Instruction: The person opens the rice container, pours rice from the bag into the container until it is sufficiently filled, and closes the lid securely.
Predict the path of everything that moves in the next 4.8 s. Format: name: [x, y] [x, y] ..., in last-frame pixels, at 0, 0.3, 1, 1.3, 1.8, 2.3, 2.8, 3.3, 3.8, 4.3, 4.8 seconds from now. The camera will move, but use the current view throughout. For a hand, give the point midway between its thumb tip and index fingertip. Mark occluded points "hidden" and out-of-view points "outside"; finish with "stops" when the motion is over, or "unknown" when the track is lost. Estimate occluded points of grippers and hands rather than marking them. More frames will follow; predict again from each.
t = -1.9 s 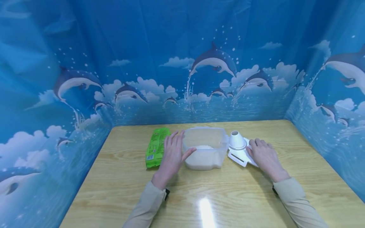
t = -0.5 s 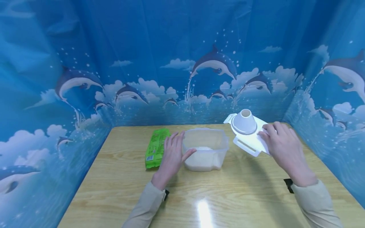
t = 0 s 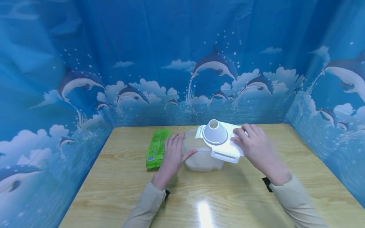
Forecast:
white lid with cone spout: [224, 141] [215, 142] [205, 139] stops
left hand: [190, 141] [190, 141] [186, 138] [183, 138] [181, 139] [183, 140] [182, 139] stops
right hand: [234, 136] [223, 137] [211, 134] [209, 135] [207, 135] [208, 135] [208, 135] [208, 135] [208, 135] [208, 136] [202, 141]

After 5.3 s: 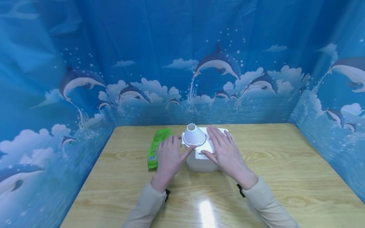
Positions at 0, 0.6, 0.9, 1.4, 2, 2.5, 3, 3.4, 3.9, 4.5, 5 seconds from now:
right hand: [205, 141] [204, 142] [204, 142] [204, 142] [204, 142] [204, 142] [215, 134] [227, 138] [229, 145] [229, 147] [228, 148]

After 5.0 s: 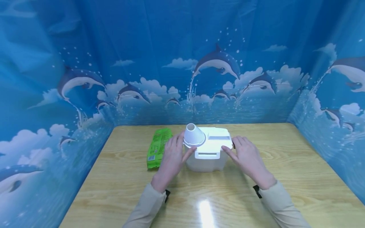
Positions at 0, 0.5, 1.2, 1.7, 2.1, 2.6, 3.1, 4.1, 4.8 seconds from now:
translucent plastic rice container: [206, 163] [208, 162] [207, 164] [209, 166] [210, 168] [212, 169] [209, 169] [205, 169] [205, 169]
left hand: [190, 139] [192, 144] [193, 142] [193, 138] [192, 142] [198, 150] [193, 140] [191, 137] [193, 150]
right hand: [227, 148] [226, 135] [226, 142] [229, 150] [231, 144] [229, 143] [224, 150] [218, 144] [219, 143]

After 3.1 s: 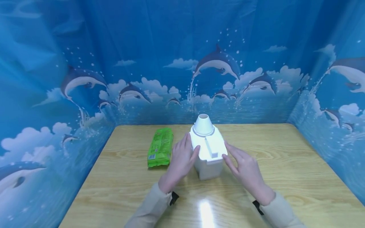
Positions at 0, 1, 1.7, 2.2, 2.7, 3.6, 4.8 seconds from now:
left hand: [193, 139] [191, 136] [193, 149] [191, 149] [190, 147] [191, 146] [193, 141]
right hand: [223, 149] [218, 143] stops

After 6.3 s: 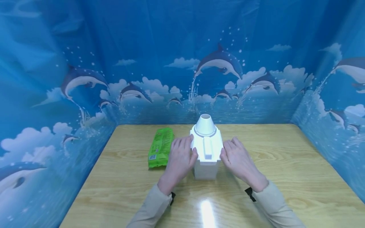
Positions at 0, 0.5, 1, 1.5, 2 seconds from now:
white lid with cone spout: [206, 142] [206, 143] [207, 143] [206, 142] [206, 134]
translucent plastic rice container: [206, 168] [206, 168] [206, 168] [206, 168] [205, 160]
left hand: [194, 141] [194, 141] [195, 150] [196, 154] [196, 145]
right hand: [224, 152] [224, 152] [219, 152] [219, 156] [217, 148]

